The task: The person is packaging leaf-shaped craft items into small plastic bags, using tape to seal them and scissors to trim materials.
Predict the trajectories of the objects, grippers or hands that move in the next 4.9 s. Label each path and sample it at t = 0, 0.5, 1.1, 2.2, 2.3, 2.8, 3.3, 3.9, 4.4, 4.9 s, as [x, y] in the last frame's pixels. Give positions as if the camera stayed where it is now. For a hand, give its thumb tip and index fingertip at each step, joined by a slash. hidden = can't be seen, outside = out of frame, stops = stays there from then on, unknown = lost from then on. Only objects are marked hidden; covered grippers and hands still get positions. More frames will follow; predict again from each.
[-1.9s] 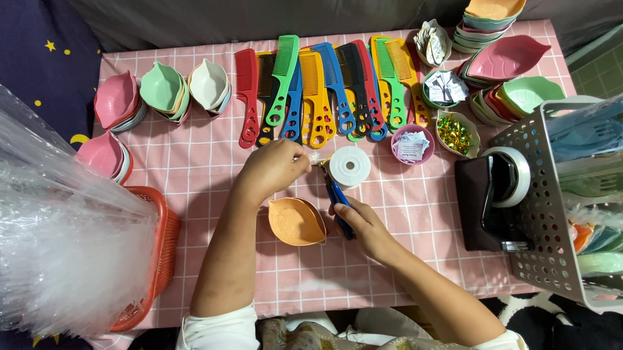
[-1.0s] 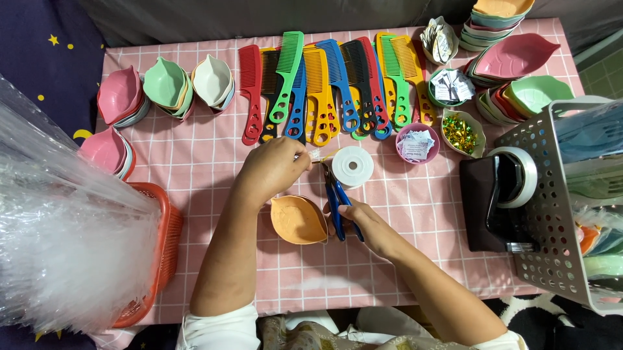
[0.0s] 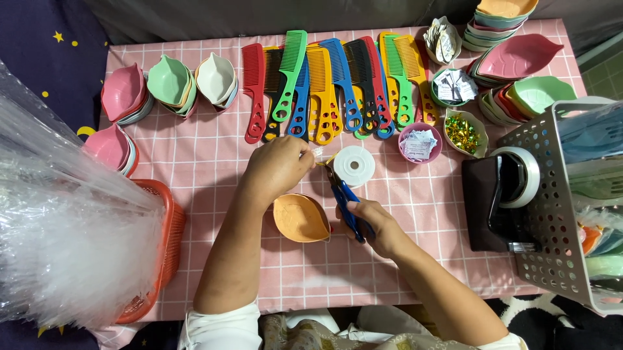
blue-handled cutters: [344, 197] [341, 194] [341, 196] [341, 195] [340, 194] [349, 189] [359, 169] [344, 168] [362, 186] [362, 186]
bagged white leaf dish with gold tie: [317, 154] [325, 156] [326, 156] [326, 160] [326, 160] [320, 155] [293, 162] [310, 167] [320, 183] [330, 166]
left hand: [309, 156]/[307, 172] [318, 157]/[318, 173] [320, 158]/[319, 173] [318, 159]/[315, 177] [318, 161]/[313, 177] [311, 160]/[309, 176] [313, 110]/[322, 127] [322, 116]/[331, 133] [344, 146]/[352, 160] [339, 126]/[352, 128]
right hand: [347, 204]/[344, 215] [338, 204]/[332, 220] [345, 202]/[337, 215] [330, 212]/[342, 206] [329, 210]/[339, 209] [347, 197]/[342, 213] [360, 193]/[379, 155] [332, 189]/[369, 144] [355, 152]/[354, 144] [380, 133]/[380, 134]

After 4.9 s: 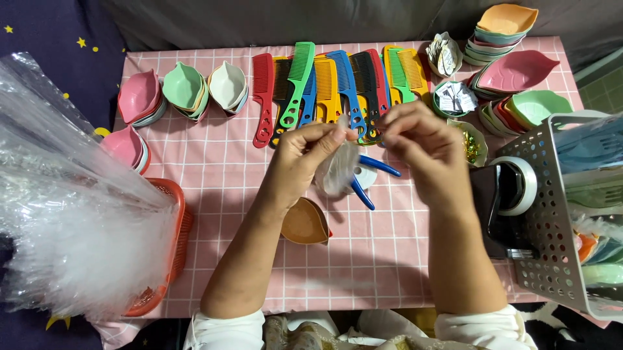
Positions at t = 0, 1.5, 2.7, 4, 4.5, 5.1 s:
bagged white leaf dish with gold tie: [338, 167] [395, 203] [376, 173] [377, 151] [404, 108] [403, 115]
left hand: [347, 130]/[358, 133] [377, 153]/[393, 148] [382, 144]/[383, 129] [391, 150]/[395, 129] [405, 153]/[403, 131] [408, 152]/[412, 139]
right hand: [385, 138]/[385, 139] [384, 141]/[384, 139] [386, 138]/[383, 133] [401, 137]/[401, 136] [423, 162]/[422, 158] [431, 162]/[470, 163]

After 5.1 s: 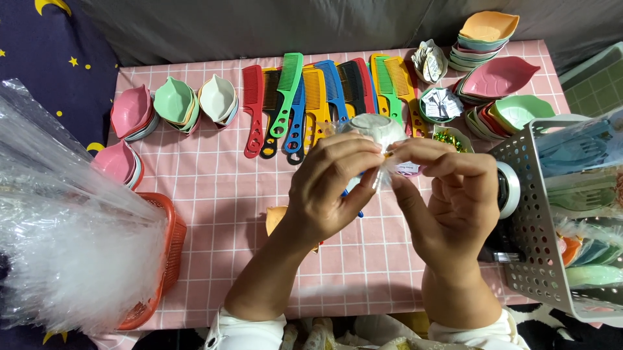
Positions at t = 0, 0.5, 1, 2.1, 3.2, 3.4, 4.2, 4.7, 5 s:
bagged white leaf dish with gold tie: [372, 133] [373, 182] [369, 185] [353, 196] [362, 199] [365, 198] [353, 182] [360, 178] [348, 172]
left hand: [380, 167]/[381, 155] [374, 166]/[375, 154] [370, 153]/[364, 140] [363, 156]/[363, 149] [369, 165]/[369, 160] [369, 162]/[370, 160] [343, 138]/[349, 133] [335, 140]/[355, 140] [335, 129]/[341, 134]
right hand: [400, 178]/[435, 178] [389, 155]/[381, 136] [384, 140]/[384, 141] [367, 150]/[375, 144] [377, 146]/[377, 146] [365, 144]/[363, 146] [351, 149]/[351, 148] [354, 147]/[355, 149] [330, 159]/[342, 145]

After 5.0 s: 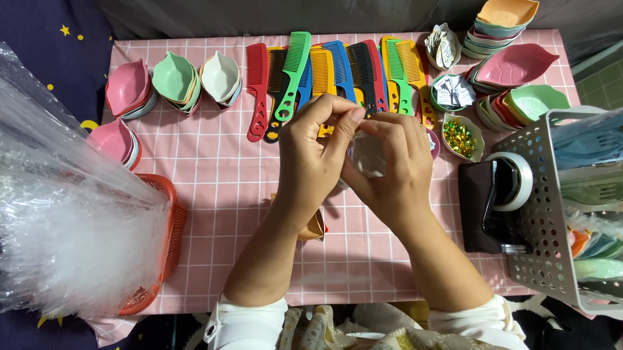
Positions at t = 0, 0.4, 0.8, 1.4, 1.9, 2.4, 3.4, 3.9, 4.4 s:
bagged white leaf dish with gold tie: [368, 156] [388, 156] [390, 156] [362, 163] [366, 164] [358, 173] [347, 147] [350, 148] [360, 160]
left hand: [358, 109]/[363, 115] [370, 113]/[373, 116] [377, 117]/[377, 117] [366, 118]/[368, 111] [373, 118]/[374, 111] [364, 120]/[361, 119] [357, 163]/[322, 125] [351, 172]/[329, 132] [352, 177]/[341, 128]
right hand: [348, 142]/[363, 127] [371, 133]/[376, 126] [370, 133]/[379, 133] [384, 117]/[375, 100] [390, 107]/[385, 107] [377, 105]/[369, 103] [364, 153]/[356, 131] [353, 156]/[348, 139] [390, 137]/[378, 126]

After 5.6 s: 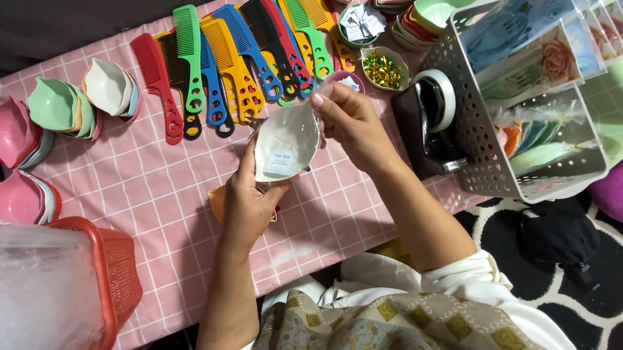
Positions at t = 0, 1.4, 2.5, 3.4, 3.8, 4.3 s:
bagged white leaf dish with gold tie: [287, 142] [529, 172] [528, 169] [536, 166] [595, 156] [541, 159]
left hand: [297, 182]/[261, 133] [146, 177]/[145, 166] [146, 178]/[148, 168] [148, 178]/[151, 169] [147, 178]/[150, 169] [144, 181]/[146, 171]
right hand: [313, 96]/[310, 106] [537, 178]/[527, 167] unknown

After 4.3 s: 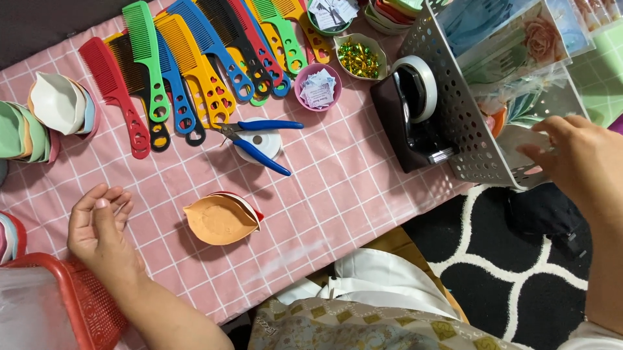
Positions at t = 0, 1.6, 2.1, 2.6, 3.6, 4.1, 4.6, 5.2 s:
bagged white leaf dish with gold tie: [521, 146] [477, 185] [477, 185] [477, 185] hidden hidden hidden hidden
orange leaf dish: [220, 221] [220, 221] [220, 221] [228, 215] [203, 114] [260, 46] [232, 91] [243, 120]
clear plastic bag: hidden hidden outside [86, 223] [124, 208] [207, 185] [213, 187] [224, 170]
left hand: [101, 201]/[103, 189] outside outside outside [25, 168]/[56, 151] [180, 127]/[185, 117] [215, 140]/[200, 83] [216, 128]/[210, 86]

